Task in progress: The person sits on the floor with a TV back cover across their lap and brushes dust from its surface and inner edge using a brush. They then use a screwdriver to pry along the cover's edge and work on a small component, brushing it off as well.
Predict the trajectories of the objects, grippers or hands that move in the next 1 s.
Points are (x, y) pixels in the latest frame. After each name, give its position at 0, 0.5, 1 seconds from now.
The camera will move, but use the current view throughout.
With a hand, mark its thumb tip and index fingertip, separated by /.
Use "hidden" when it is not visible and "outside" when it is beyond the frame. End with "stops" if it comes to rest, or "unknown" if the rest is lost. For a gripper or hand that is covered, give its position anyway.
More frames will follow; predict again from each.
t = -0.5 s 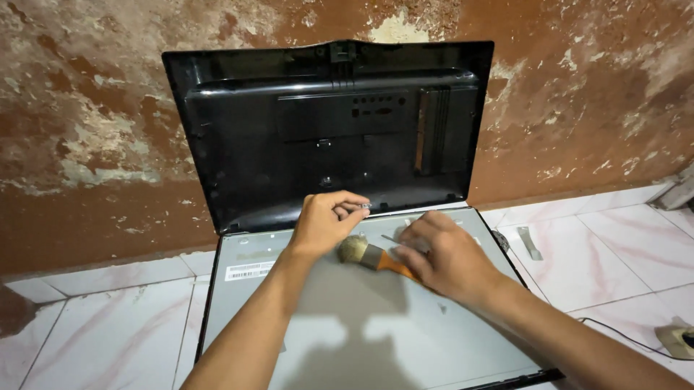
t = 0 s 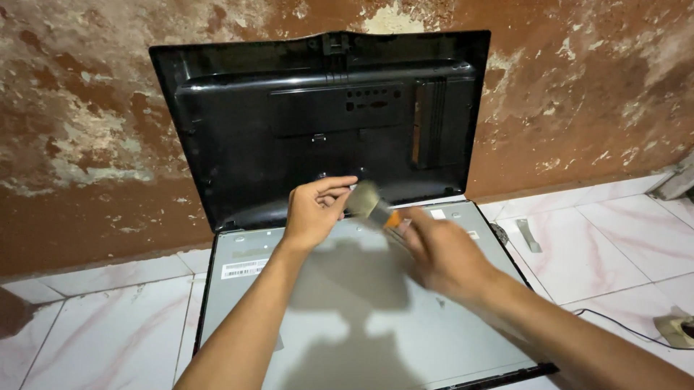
brush with orange handle: (388, 217) (397, 179) (396, 180)
right hand: (404, 236)/(398, 227) (411, 196)/(408, 183) (406, 200)/(402, 186)

